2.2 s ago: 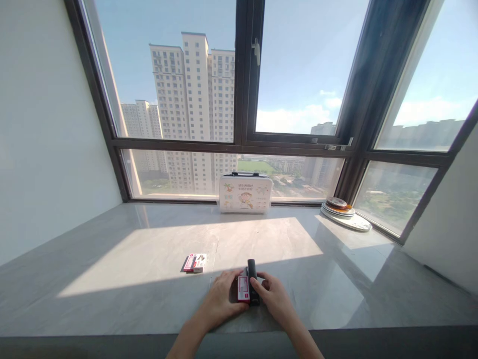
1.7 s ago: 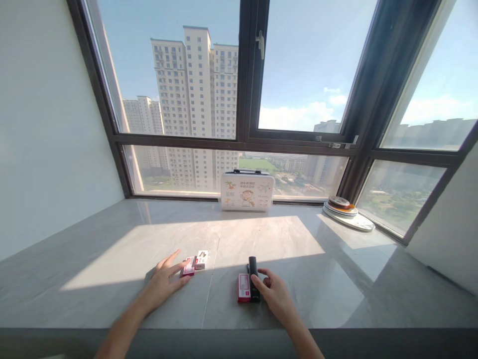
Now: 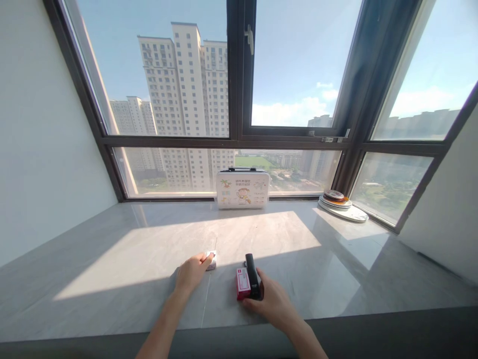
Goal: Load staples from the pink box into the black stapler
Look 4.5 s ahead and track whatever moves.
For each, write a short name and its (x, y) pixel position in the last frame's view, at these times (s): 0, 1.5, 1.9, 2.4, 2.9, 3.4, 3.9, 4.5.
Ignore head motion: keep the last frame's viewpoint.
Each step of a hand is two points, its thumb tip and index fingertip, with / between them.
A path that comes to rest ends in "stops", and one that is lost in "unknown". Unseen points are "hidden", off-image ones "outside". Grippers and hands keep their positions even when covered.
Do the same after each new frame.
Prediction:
black stapler: (252, 275) (310, 258) stops
pink staple box: (243, 296) (302, 272) stops
pink staple box: (243, 290) (302, 266) stops
pink staple box: (243, 280) (302, 260) (304, 264) stops
small white patterned box: (211, 259) (293, 249) stops
left hand: (212, 254)/(205, 269) (298, 249)/(297, 256) (254, 253)/(255, 253) (239, 278)/(239, 261) stops
right hand: (248, 303)/(252, 272) (309, 280)/(306, 269) (318, 292)/(326, 302) (258, 269)/(257, 269) (253, 273)/(252, 258) stops

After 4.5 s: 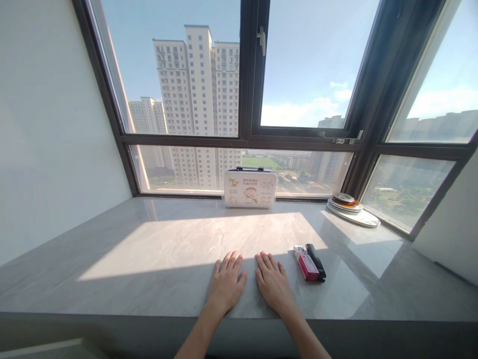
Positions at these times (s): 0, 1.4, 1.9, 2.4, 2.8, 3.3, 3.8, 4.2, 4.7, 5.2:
black stapler: (316, 261) (316, 261) (316, 261) (316, 261) (316, 261) (316, 261) (316, 261) (289, 262) (259, 266) (266, 272)
pink staple box: (308, 273) (308, 273) (308, 273) (308, 273) (308, 273) (308, 273) (308, 273) (280, 276) (236, 273) (234, 271)
pink staple box: (308, 268) (308, 268) (308, 268) (308, 268) (308, 268) (308, 268) (308, 268) (281, 270) (235, 268) (221, 257)
pink staple box: (310, 263) (310, 263) (310, 263) (310, 263) (310, 263) (310, 263) (310, 263) (281, 264) (235, 262) (222, 250)
small white patterned box: (299, 251) (299, 251) (299, 251) (299, 251) (299, 251) (299, 251) (299, 251) (274, 251) (235, 250) (238, 249)
left hand: (244, 272)/(245, 257) (294, 323)/(301, 298) (297, 325)/(305, 305) (302, 331)/(309, 319) (298, 325)/(307, 313) (250, 275)/(250, 258) (246, 273)/(248, 257) (242, 266)/(246, 260) (240, 266)/(233, 254) (226, 254)/(220, 250)
right hand: (260, 270)/(257, 255) (262, 275)/(257, 258) (261, 272)/(258, 256) (260, 272)/(258, 254) (260, 272)/(258, 255) (261, 270)/(257, 259) (317, 248)/(317, 251) (286, 257)/(286, 268) (258, 258)/(259, 265) (267, 265)/(267, 267)

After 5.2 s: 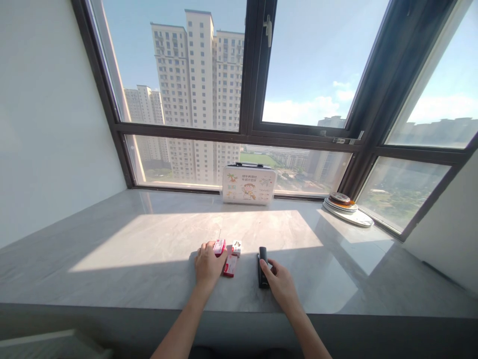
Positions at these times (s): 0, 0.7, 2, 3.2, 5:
black stapler: (263, 267) (264, 268) (254, 261) (265, 261) (254, 260)
pink staple box: (231, 265) (231, 265) (252, 280) (245, 279) (254, 278)
pink staple box: (219, 252) (213, 260) stops
left hand: (223, 249)/(217, 245) (218, 260)/(210, 260) (248, 295)/(249, 270) (243, 286)/(243, 275) (248, 273)/(247, 274)
right hand: (265, 261)/(264, 263) (266, 261)/(264, 263) (258, 242)/(256, 244) (249, 261)/(247, 267) (258, 249)/(261, 247)

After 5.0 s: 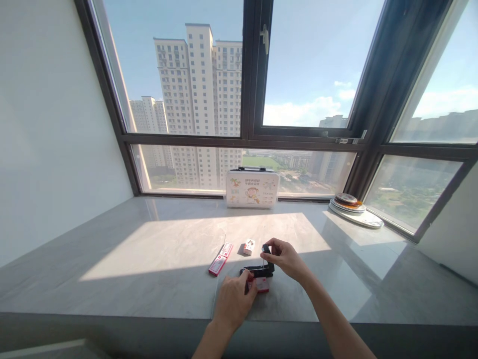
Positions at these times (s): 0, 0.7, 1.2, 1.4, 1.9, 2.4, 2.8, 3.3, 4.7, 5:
black stapler: (260, 267) (268, 272) (271, 272) (272, 272) (275, 275) (270, 276) (218, 273) (211, 270) stops
pink staple box: (261, 285) (255, 284) (227, 265) (227, 265) hidden hidden hidden hidden hidden hidden
small white patterned box: (249, 246) (249, 246) (249, 246) (249, 246) (249, 246) (246, 255) (212, 256) (206, 255) stops
left hand: (254, 280)/(254, 281) (258, 287)/(256, 288) (233, 267)/(227, 266) (232, 267)/(231, 255) (245, 260)/(241, 238) (247, 266)/(251, 252) (209, 269)/(217, 255) (201, 265)/(210, 253) stops
right hand: (264, 255)/(266, 252) (263, 267)/(262, 263) (267, 266)/(266, 262) (267, 266)/(267, 262) (271, 268)/(271, 264) (270, 264)/(270, 278) (217, 267)/(215, 270) (211, 269)/(209, 270) (212, 268)/(210, 266) (220, 265)/(221, 259)

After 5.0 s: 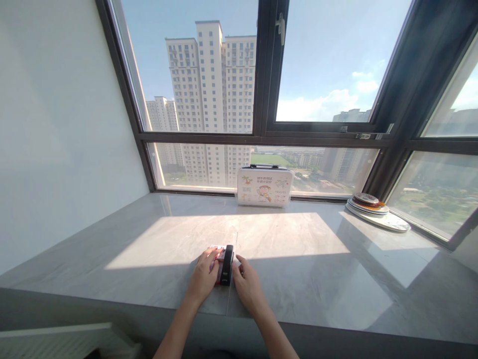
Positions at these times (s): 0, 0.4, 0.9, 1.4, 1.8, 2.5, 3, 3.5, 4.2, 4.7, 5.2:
left hand: (216, 260)/(223, 250) (216, 267)/(219, 256) (266, 275)/(267, 259) (267, 276)/(267, 259) (279, 312)/(280, 270) (325, 347)/(343, 323) (311, 337)/(311, 281) (285, 313)/(273, 264) (274, 285)/(268, 262) (274, 282)/(270, 261) (272, 279)/(270, 260)
right hand: (235, 261)/(235, 256) (273, 267)/(270, 258) (277, 277)/(277, 260) (276, 277)/(276, 260) (277, 280)/(276, 260) (275, 277)/(278, 258) (275, 283)/(274, 261) (276, 276)/(277, 259) stops

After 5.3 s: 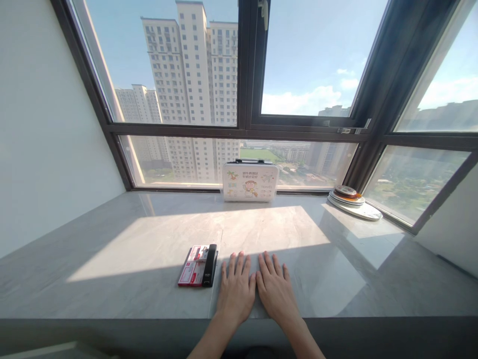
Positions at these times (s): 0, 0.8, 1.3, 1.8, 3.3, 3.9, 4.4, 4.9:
black stapler: (210, 265) (210, 265) (210, 265) (210, 265) (251, 273) (264, 260) stops
pink staple box: (198, 274) (198, 274) (198, 274) (198, 274) (198, 274) (198, 274) (244, 293) (266, 282)
left hand: (254, 277)/(254, 257) (253, 275)/(252, 257) (252, 275)/(252, 258) (252, 275)/(253, 259) (252, 292)/(255, 272) (233, 280)/(231, 260) (238, 301)/(245, 287) (250, 290)/(252, 269)
right hand: (261, 276)/(258, 257) (260, 276)/(258, 257) (259, 276)/(258, 257) (259, 276)/(258, 259) (247, 266)/(245, 259) (303, 262)/(294, 258) (258, 282)/(258, 292) (276, 274)/(278, 277)

